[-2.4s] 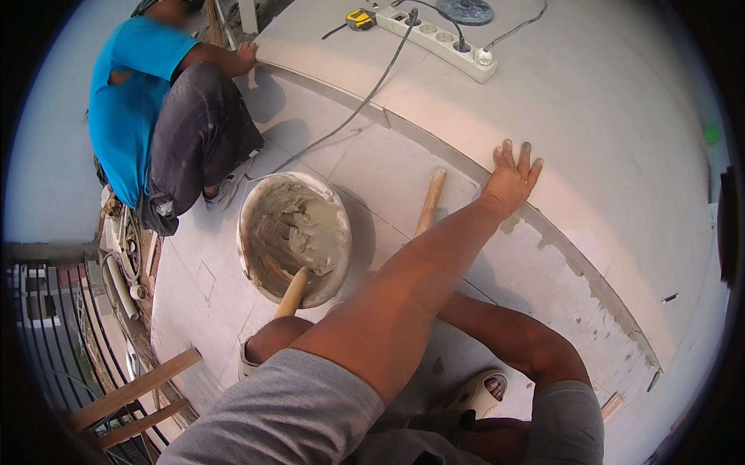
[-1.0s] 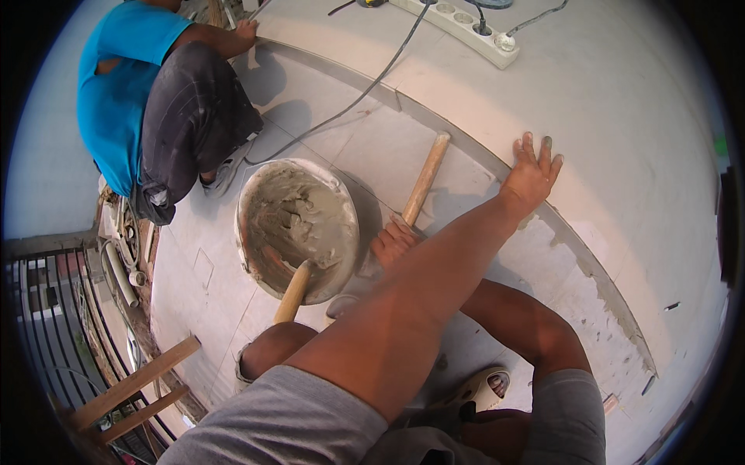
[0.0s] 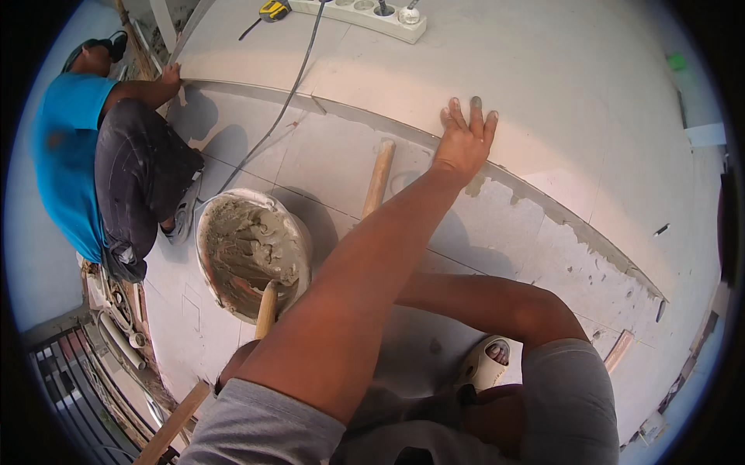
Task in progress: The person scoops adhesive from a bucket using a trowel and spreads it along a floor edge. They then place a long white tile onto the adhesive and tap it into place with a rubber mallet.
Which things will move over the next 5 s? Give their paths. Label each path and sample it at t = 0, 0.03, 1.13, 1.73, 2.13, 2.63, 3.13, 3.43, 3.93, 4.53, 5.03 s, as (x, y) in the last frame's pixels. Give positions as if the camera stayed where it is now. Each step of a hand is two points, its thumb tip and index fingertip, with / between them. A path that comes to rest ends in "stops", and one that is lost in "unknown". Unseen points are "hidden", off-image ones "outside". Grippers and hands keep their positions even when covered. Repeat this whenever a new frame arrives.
rubber mallet with wooden handle: (369, 215) (371, 209) (439, 252) (442, 255) (436, 249) (446, 254) (436, 258) (443, 257) (455, 256) (481, 258) (479, 262)
left hand: (472, 144)/(491, 112) (466, 143)/(487, 112) (423, 140)/(463, 98) (431, 143)/(469, 100) (426, 140)/(461, 97) (431, 137)/(465, 97) (406, 117)/(388, 129) (426, 108)/(414, 122) (444, 121)/(438, 135) (437, 122)/(437, 131) (427, 117)/(424, 121)
right hand: (338, 297)/(336, 270) (341, 304)/(338, 273) (408, 318)/(412, 291) (411, 315)/(413, 292) (409, 316)/(411, 290) (415, 322)/(418, 288) (419, 331)/(414, 299) (390, 313)/(382, 275) (423, 323)/(426, 287) (449, 327)/(451, 292) (449, 334)/(451, 299)

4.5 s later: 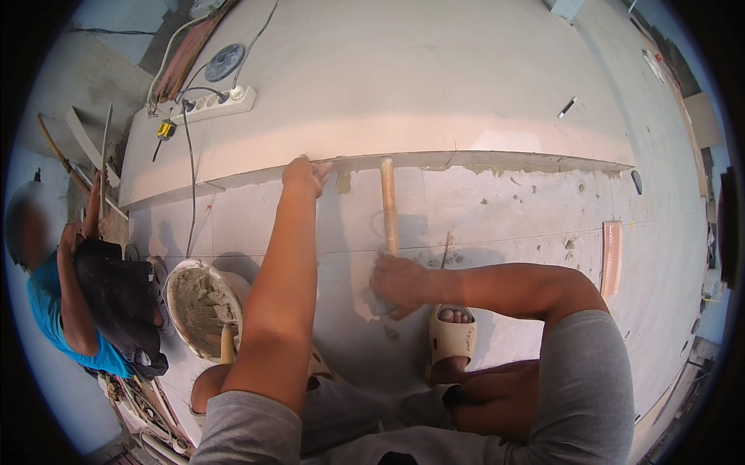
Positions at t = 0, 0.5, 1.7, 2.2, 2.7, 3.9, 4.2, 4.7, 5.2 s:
rubber mallet with wooden handle: (391, 241) (391, 245) (493, 261) (488, 250) (479, 246) stops
left hand: (302, 156)/(311, 162) (295, 157)/(300, 160) (362, 145)/(331, 137) (435, 158)/(425, 127) (438, 156)/(428, 127) (444, 158)/(435, 129) (443, 158)/(435, 130) (428, 167)/(423, 129) (327, 157)/(307, 164)
right hand: (395, 313)/(381, 282) (398, 319)/(384, 288) (491, 327)/(483, 300) (490, 318)/(479, 294) (486, 314)/(476, 291) (482, 309)/(472, 282) (483, 308)/(474, 280) (478, 313)/(473, 284) (481, 315)/(474, 284)

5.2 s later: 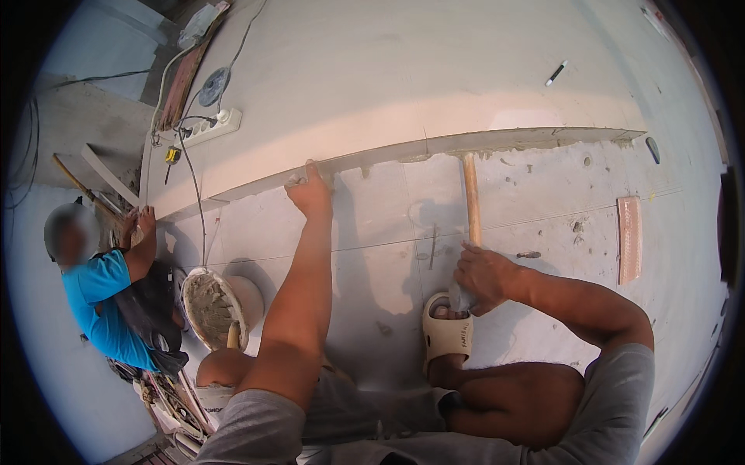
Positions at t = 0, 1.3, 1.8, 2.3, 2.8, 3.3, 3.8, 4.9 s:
rubber mallet with wooden handle: (475, 236) (448, 237) (424, 246) (414, 244) (404, 231) (456, 240) (487, 222) (517, 239)
left hand: (316, 161)/(301, 170) (306, 154)/(315, 159) (312, 154)/(320, 165) (306, 155)/(319, 170) (302, 157)/(311, 168) (322, 158)/(321, 169) (416, 169)/(395, 154) (394, 184)/(373, 177)
right hand: (478, 310)/(470, 278) (459, 318)/(444, 284) (436, 320)/(424, 292) (428, 320)/(413, 293) (417, 310)/(403, 283) (448, 317)/(442, 283) (491, 293)/(485, 269) (487, 294)/(502, 265)

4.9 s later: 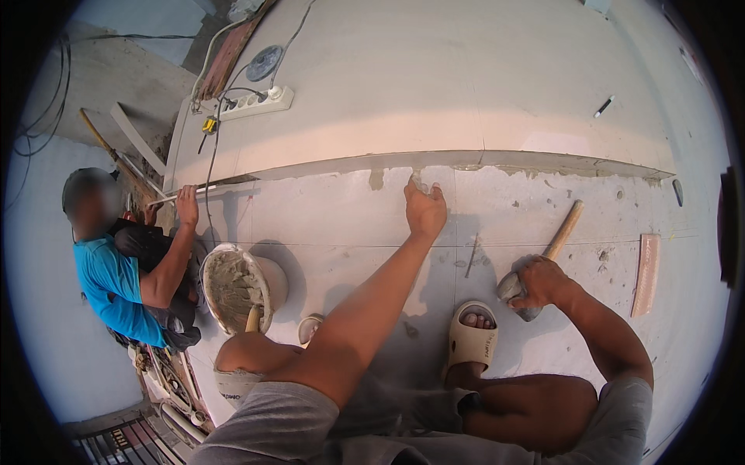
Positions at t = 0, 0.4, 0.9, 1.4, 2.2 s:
left hand: (438, 188)/(417, 178) (413, 163)/(391, 160) (471, 190)/(456, 182) (392, 366)/(378, 344) outside
right hand: (513, 307)/(529, 281) (508, 288)/(521, 263) (500, 258)/(508, 240) (553, 399)/(567, 385) outside

